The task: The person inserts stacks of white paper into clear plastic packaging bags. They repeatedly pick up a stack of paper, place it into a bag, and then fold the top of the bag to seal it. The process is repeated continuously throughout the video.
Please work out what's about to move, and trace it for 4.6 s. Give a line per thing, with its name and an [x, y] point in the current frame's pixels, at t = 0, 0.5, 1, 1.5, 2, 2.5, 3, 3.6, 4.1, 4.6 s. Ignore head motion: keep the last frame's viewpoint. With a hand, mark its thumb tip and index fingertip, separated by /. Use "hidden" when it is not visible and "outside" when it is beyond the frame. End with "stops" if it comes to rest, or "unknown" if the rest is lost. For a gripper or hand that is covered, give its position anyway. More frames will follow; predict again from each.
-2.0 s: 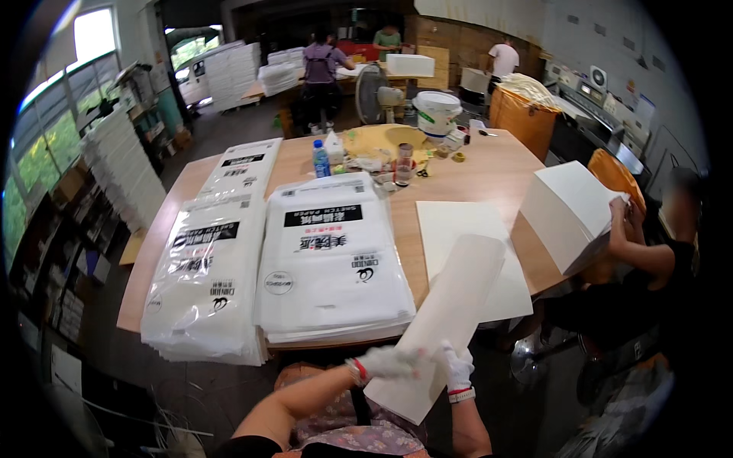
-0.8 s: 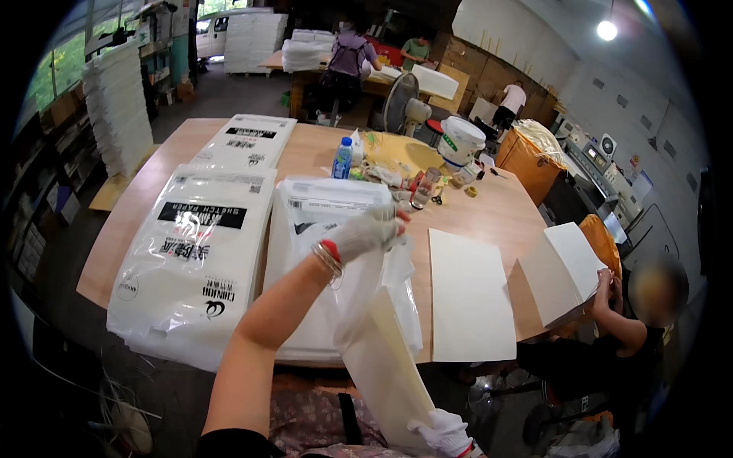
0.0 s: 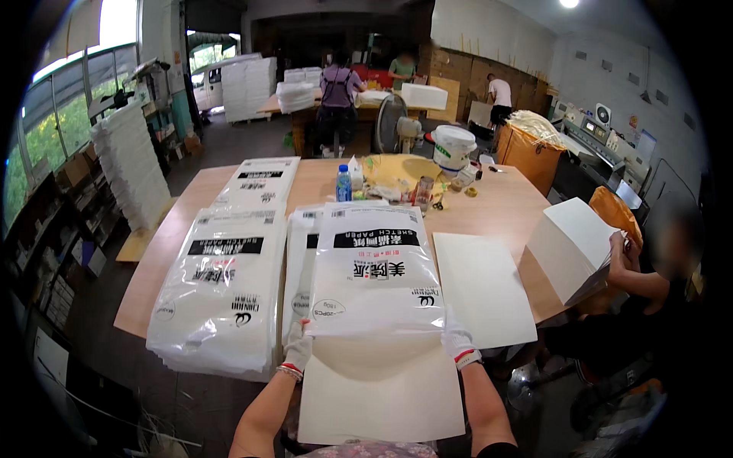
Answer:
stack of white paper: [379, 349] [367, 352] [301, 304] [220, 278] [214, 286] stops
clear printed plastic bag: [376, 273] [367, 346] [300, 306] [220, 278] [214, 286] stops
stack of white paper: [484, 289] [484, 289] [484, 289] [484, 289] [479, 288] [467, 332] [456, 354] [409, 363] [418, 352] [371, 338]
clear printed plastic bag: [300, 263] [300, 263] [300, 263] [300, 263] [300, 263] [300, 263] [300, 263] [344, 277] [373, 290] [362, 294]
left hand: [307, 334]/[308, 328] [289, 426]/[295, 423] [233, 378]/[238, 377] [169, 328]/[152, 318] [374, 350]/[372, 336] [431, 335]/[436, 334] [405, 369]/[402, 358] [355, 299]/[358, 305] [439, 330]/[450, 317] [331, 370]/[334, 361]
right hand: [442, 331]/[446, 311] [444, 423]/[445, 405] [371, 360]/[370, 356] [276, 366]/[272, 363] [462, 351]/[464, 336] [484, 363]/[482, 360] [459, 369]/[462, 365] [443, 404]/[448, 400] [439, 379]/[447, 373] [439, 346]/[443, 333]

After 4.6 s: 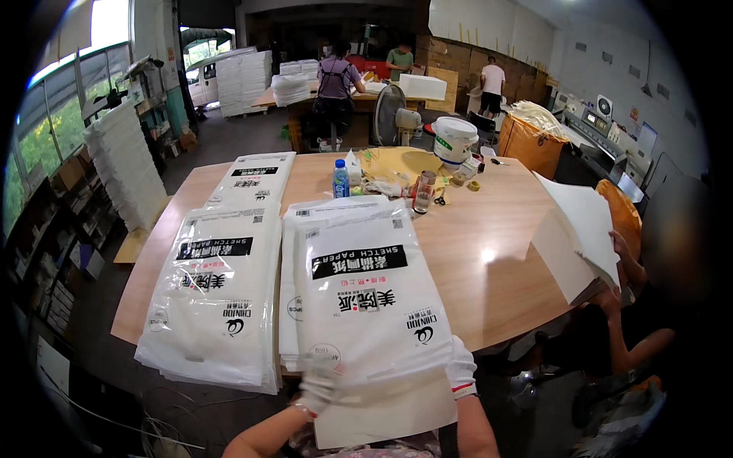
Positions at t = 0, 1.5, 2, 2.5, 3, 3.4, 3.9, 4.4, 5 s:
stack of white paper: [378, 343] [208, 287] [218, 291] stops
clear printed plastic bag: [369, 298] [208, 288] [218, 291] stops
stack of white paper: hidden [483, 284] [483, 284] [495, 276] [465, 352] [471, 364] [415, 361] [418, 328] [379, 370]
clear printed plastic bag: [291, 281] [291, 281] [291, 281] [291, 281] [291, 281] [291, 281] [319, 290] [365, 264] [381, 294]
left hand: [336, 377]/[339, 369] [139, 325]/[142, 319] [236, 418]/[233, 414] [406, 373]/[408, 370] [436, 385]/[435, 365] [373, 342]/[363, 331] [361, 294]/[363, 298] [448, 347]/[453, 329] [311, 362]/[311, 361]
right hand: [448, 352]/[453, 339] [265, 358]/[259, 355] [457, 356]/[469, 330] [483, 331]/[486, 321] [486, 375]/[473, 374] [470, 386]/[471, 381] [452, 409]/[458, 403] [451, 350]/[457, 342] [451, 360]/[455, 338]

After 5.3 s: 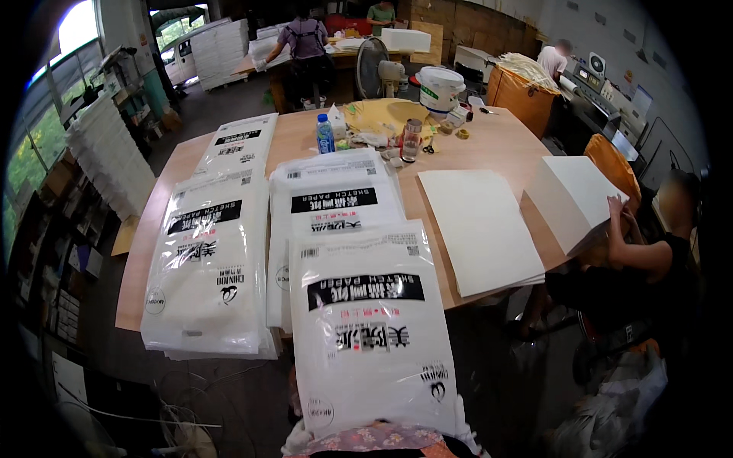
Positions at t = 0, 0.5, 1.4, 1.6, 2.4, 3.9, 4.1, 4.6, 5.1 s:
stack of white paper: [369, 332] [367, 303] [211, 259] stops
clear printed plastic bag: [369, 330] [367, 303] [211, 259] stops
stack of white paper: [479, 229] [479, 229] [479, 229] [482, 228] [464, 299] [417, 308] [392, 293] [365, 305] [370, 329]
clear printed plastic bag: [334, 212] [334, 212] [334, 212] [334, 212] [334, 212] [364, 244] [377, 227] [359, 263] [370, 330]
left hand: [314, 403]/[321, 394] [320, 378]/[324, 382] [242, 382]/[241, 379] [282, 384]/[281, 382] [431, 314]/[429, 308] [444, 301]/[457, 282] [427, 312]/[434, 290] [376, 353]/[387, 343] [309, 415]/[311, 402]
right hand: [448, 395]/[456, 372] [430, 356]/[426, 352] [432, 295]/[442, 278] [461, 295]/[479, 269] [502, 314]/[490, 315] [440, 327]/[446, 315] [440, 313]/[452, 300] [427, 323]/[432, 300] [450, 387]/[440, 379]

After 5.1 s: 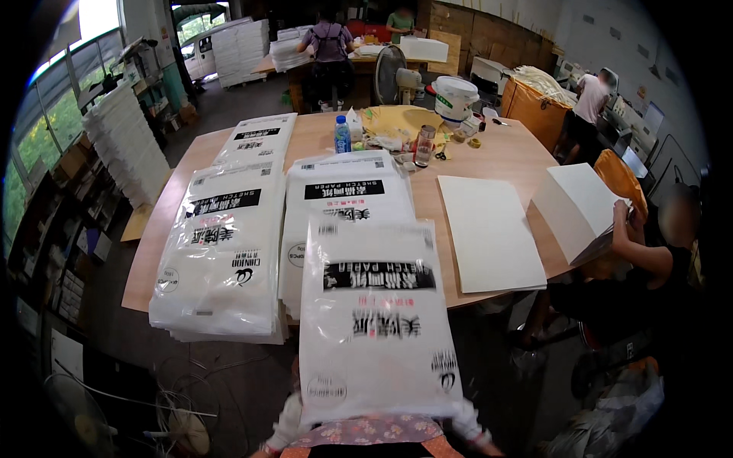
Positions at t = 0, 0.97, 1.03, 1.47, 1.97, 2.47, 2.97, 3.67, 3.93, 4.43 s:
stack of white paper: [376, 321] [240, 219] [214, 218] [224, 245] stops
clear printed plastic bag: [376, 321] [240, 219] [214, 218] [224, 245] stops
stack of white paper: [490, 232] [490, 232] [490, 232] [490, 232] [489, 236] [458, 286] [451, 314] [422, 312] [427, 305] [387, 304]
clear printed plastic bag: [347, 215] [347, 215] [347, 215] [347, 215] [347, 215] [347, 215] [347, 215] [349, 218] [363, 205] [377, 215]
left hand: [309, 402]/[312, 389] [145, 297]/[146, 282] [134, 292]/[135, 280] [195, 363]/[195, 357] [291, 375]/[292, 374] [440, 291]/[444, 288] [433, 354]/[429, 338] [361, 222]/[363, 224] [421, 226]/[420, 216] [348, 282]/[350, 273]
right hand: [449, 383]/[440, 374] [322, 300]/[314, 285] [287, 300]/[279, 298] [377, 302]/[382, 296] [470, 280]/[482, 265] [476, 326]/[472, 311] [464, 325]/[466, 319] [447, 346]/[458, 343] [446, 324]/[449, 318] [451, 270]/[455, 254]

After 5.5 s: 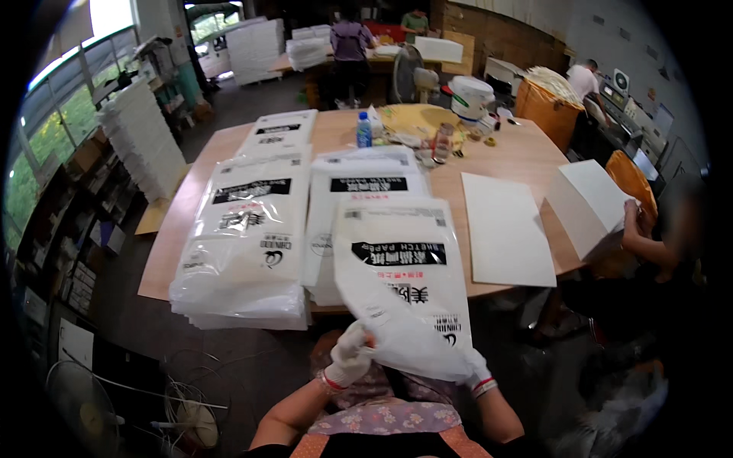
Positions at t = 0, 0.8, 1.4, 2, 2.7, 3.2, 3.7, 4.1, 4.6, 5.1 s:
stack of white paper: [403, 286] [244, 234] [244, 234] [244, 234] [244, 234] [244, 234] [244, 234] [244, 234] [244, 234] hidden
clear printed plastic bag: [403, 286] [244, 234] [244, 234] [244, 234] [244, 234] [244, 234] [244, 234] [244, 234] [244, 234] hidden
stack of white paper: [507, 229] [507, 229] [508, 239] [483, 300] [467, 292] [425, 302] [404, 278] [396, 289] [387, 291] [255, 208]
clear printed plastic bag: [349, 200] [349, 200] [349, 200] [349, 200] [363, 213] [362, 183] [399, 217] [402, 271] [391, 290] [255, 208]
left hand: [370, 344]/[370, 345] [217, 348]/[215, 346] [421, 317]/[423, 314] [469, 356]/[473, 321] [390, 265]/[390, 267] [421, 193]/[425, 185] [415, 319]/[423, 302] [326, 360]/[336, 356] [333, 371]/[335, 368] [172, 283]/[171, 269]
right hand: [462, 343]/[456, 339] [404, 284]/[407, 274] [498, 292]/[499, 289] [487, 322]/[487, 317] [483, 346]/[484, 339] [456, 352]/[467, 352] [476, 278]/[484, 267] [463, 354]/[465, 332] [474, 362]/[474, 351] [336, 293]/[328, 282]

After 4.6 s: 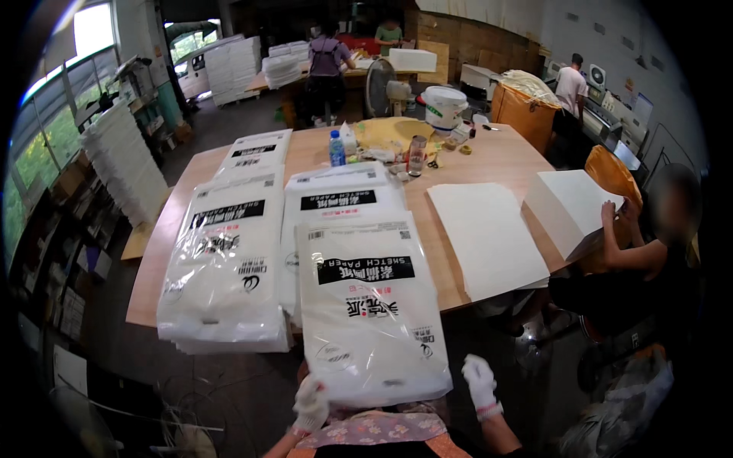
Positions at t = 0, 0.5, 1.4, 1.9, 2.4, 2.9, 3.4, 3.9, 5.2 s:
stack of white paper: [369, 307] [235, 231] [224, 257] stops
clear printed plastic bag: [369, 307] [236, 231] [224, 258] stops
stack of white paper: [487, 238] [487, 238] [487, 238] [486, 238] [477, 270] [461, 303] [453, 294] [419, 304] [380, 330]
clear printed plastic bag: [341, 212] [341, 212] [341, 212] [341, 212] [341, 212] [341, 212] [348, 236] [344, 209] [379, 324]
left hand: [320, 387]/[321, 384] [160, 305]/[158, 292] [170, 300]/[162, 288] [362, 306]/[358, 284] [443, 278]/[449, 276] [435, 348]/[436, 326] [369, 274]/[368, 279] [404, 231]/[410, 224] [322, 398]/[325, 393]
right hand: [462, 372]/[461, 361] [318, 311]/[310, 300] [274, 265]/[282, 256] [468, 304]/[481, 279] [468, 309]/[463, 298] [462, 325]/[465, 323] [473, 346]/[474, 337] [439, 336]/[449, 334] [451, 392]/[445, 387]

